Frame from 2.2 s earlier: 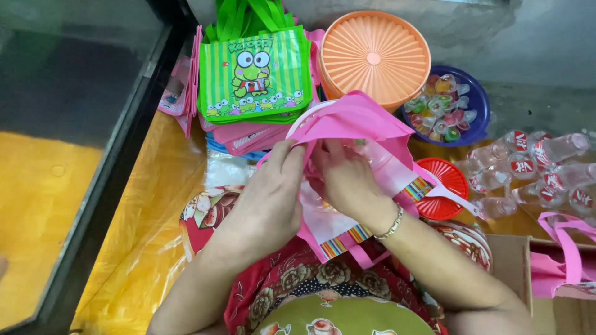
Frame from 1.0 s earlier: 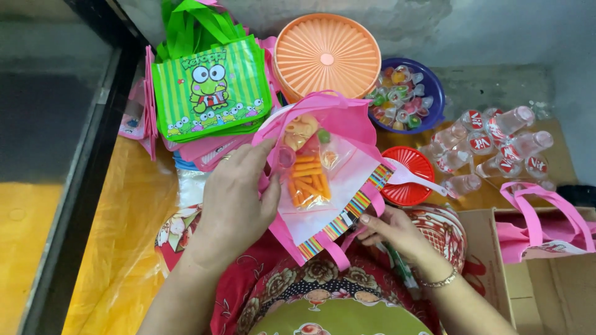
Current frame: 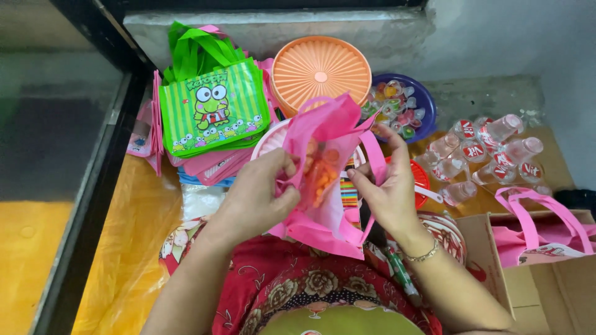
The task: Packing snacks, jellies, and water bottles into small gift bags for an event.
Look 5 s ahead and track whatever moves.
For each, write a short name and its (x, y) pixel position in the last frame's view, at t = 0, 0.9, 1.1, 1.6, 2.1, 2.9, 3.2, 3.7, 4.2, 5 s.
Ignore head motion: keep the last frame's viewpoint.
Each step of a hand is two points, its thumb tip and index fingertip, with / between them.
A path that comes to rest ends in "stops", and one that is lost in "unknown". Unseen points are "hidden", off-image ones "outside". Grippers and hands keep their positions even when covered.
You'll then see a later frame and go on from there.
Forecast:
pink LOL Surprise gift bag: (328, 174) (329, 163) (325, 162) (320, 160) (323, 158) (322, 159) (323, 156) (327, 159) (324, 160) (322, 152)
left hand: (291, 190)/(292, 175) (272, 174)/(292, 144) (294, 188)/(290, 180) (285, 212)/(285, 200) (264, 204)/(281, 183) (262, 202)/(277, 187) (261, 204)/(278, 184) (275, 190)/(259, 154) (298, 212)/(274, 201) (320, 217)/(289, 183)
right hand: (350, 168)/(381, 119) (375, 155)/(363, 149) (363, 167)/(360, 149) (328, 223)/(344, 190) (409, 197)/(428, 165) (374, 163)/(376, 166) (419, 150)/(391, 144) (409, 186)/(409, 174) (336, 218)/(349, 202) (292, 221)/(307, 223)

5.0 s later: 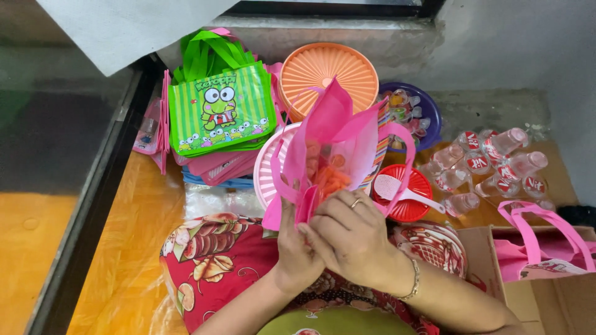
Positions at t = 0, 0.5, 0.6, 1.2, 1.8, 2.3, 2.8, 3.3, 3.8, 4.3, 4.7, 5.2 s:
pink LOL Surprise gift bag: (332, 156) (326, 163) (327, 162) (329, 163) (328, 181) (337, 172) (336, 169) (331, 165) (333, 166) (325, 158) (321, 175) (323, 161)
left hand: (327, 221)/(297, 186) (307, 221)/(314, 195) (309, 221)/(318, 194) (298, 216)/(302, 186) (262, 178)/(260, 187) (270, 157)/(261, 171) (270, 158)/(269, 136) (269, 158)/(252, 148) (280, 184)/(271, 170) (277, 174)/(277, 171) (275, 193)/(270, 187) (275, 183)/(267, 169)
right hand: (300, 224)/(314, 227) (403, 95)/(409, 95) (378, 102)/(381, 103) (368, 108)/(352, 104) (404, 139)/(402, 132) (418, 150)/(425, 140) (387, 210)/(388, 178) (384, 175)/(385, 160) (378, 222)/(373, 186) (367, 190)/(368, 184) (368, 187)/(368, 182) (397, 185)/(403, 151)

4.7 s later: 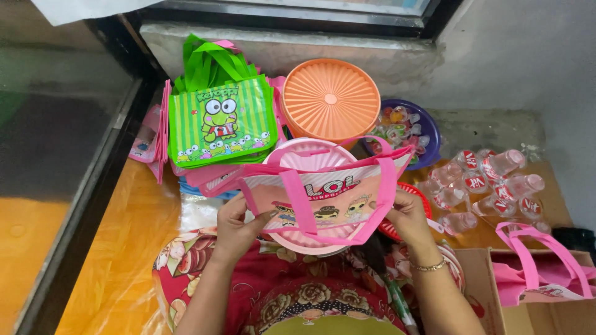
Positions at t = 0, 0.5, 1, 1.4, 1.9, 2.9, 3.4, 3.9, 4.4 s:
pink LOL Surprise gift bag: (323, 194) (328, 184) (321, 192) (322, 188) (331, 187) (317, 204) stops
left hand: (277, 211)/(272, 206) (278, 205)/(271, 191) (273, 212)/(261, 188) (270, 185)/(243, 155) (303, 145)/(299, 142) (323, 179)/(299, 176) (311, 183)/(301, 188) (332, 190)/(297, 189) (317, 179)/(300, 179)
right hand: (370, 207)/(371, 202) (402, 210)/(409, 175) (340, 223)/(340, 187) (344, 233)/(338, 230) (351, 252)/(343, 251) (339, 189)/(343, 191) (339, 188)/(344, 194) (341, 183)/(344, 193) (332, 184)/(341, 184)

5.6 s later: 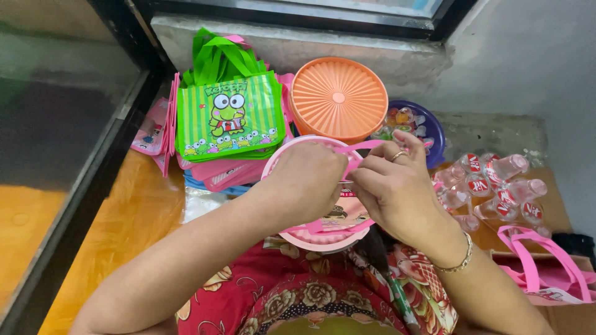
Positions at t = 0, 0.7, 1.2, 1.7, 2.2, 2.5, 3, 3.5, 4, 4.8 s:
pink LOL Surprise gift bag: (337, 193) (343, 192) (347, 196) (346, 194) (344, 194) (345, 195) (345, 195) (348, 196) (343, 196) (343, 182)
left hand: (335, 183)/(327, 181) (341, 186)/(333, 188) (339, 193)/(332, 193) (334, 194)/(329, 194) (319, 199)/(317, 204) (329, 203)/(329, 210) (337, 201)/(334, 198) (340, 202)/(336, 200) (302, 173)/(315, 136) (274, 188)/(273, 180)
right hand: (353, 176)/(359, 187) (360, 175)/(364, 179) (376, 186)/(376, 165) (360, 185)/(367, 192) (349, 184)/(371, 196) (364, 188)/(378, 197) (358, 191)/(370, 195) (359, 194)/(370, 194) (403, 190)/(395, 166) (404, 191)/(406, 181)

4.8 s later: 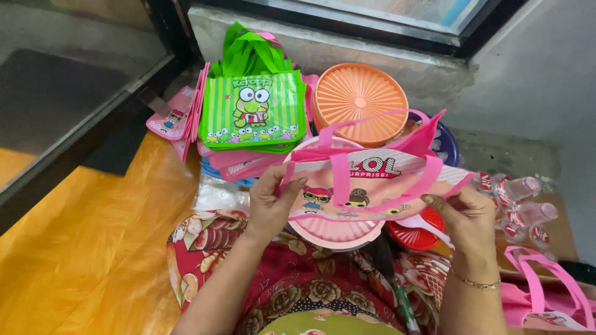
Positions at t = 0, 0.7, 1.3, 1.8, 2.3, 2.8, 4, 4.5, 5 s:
pink LOL Surprise gift bag: (368, 181) (359, 187) (351, 190) (356, 188) (355, 185) (359, 184) (361, 187) (365, 185) (367, 179)
left hand: (302, 180)/(302, 172) (301, 214)/(302, 202) (309, 196)/(300, 203) (320, 177)/(324, 181) (311, 196)/(304, 200) (302, 200)/(307, 199) (302, 204)/(288, 216) (296, 197)/(286, 207) (320, 168)/(318, 170)
right hand: (425, 198)/(429, 188) (433, 215)/(442, 199) (320, 193)/(316, 168) (318, 179)/(321, 162) (332, 163)/(347, 164) (342, 157)/(356, 158) (333, 172)/(350, 174) (342, 173)/(349, 175) (327, 169)/(332, 117)

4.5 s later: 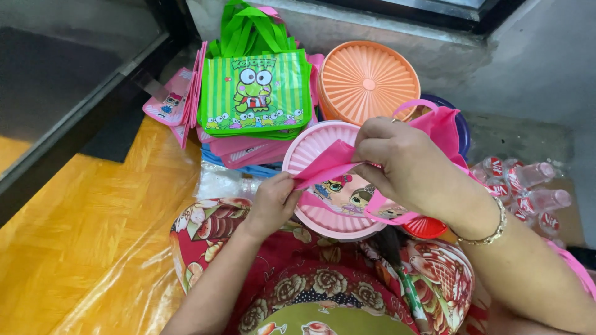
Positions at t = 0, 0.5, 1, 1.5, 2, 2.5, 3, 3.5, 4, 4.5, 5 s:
pink LOL Surprise gift bag: (374, 177) (380, 173) (386, 176) (377, 186) (363, 174) (363, 169) (353, 177) (345, 174) (344, 176) (341, 176) (352, 181)
left hand: (301, 188)/(290, 198) (328, 160)/(325, 162) (332, 165)/(335, 158) (316, 162)/(324, 158) (298, 142)/(303, 145) (307, 146)/(279, 102) (436, 189)/(422, 156) (427, 158)/(429, 149) (434, 161)/(439, 155) (435, 161)/(433, 159) (433, 165)/(443, 176)
right hand: (352, 166)/(359, 168) (337, 164)/(342, 106) (455, 236)/(461, 178) (440, 213)/(438, 172) (425, 202)/(420, 164) (422, 172)/(430, 165) (425, 173)/(430, 173) (396, 199)/(396, 190) (405, 213)/(417, 185) (386, 212)/(389, 195) (428, 208)/(430, 184)

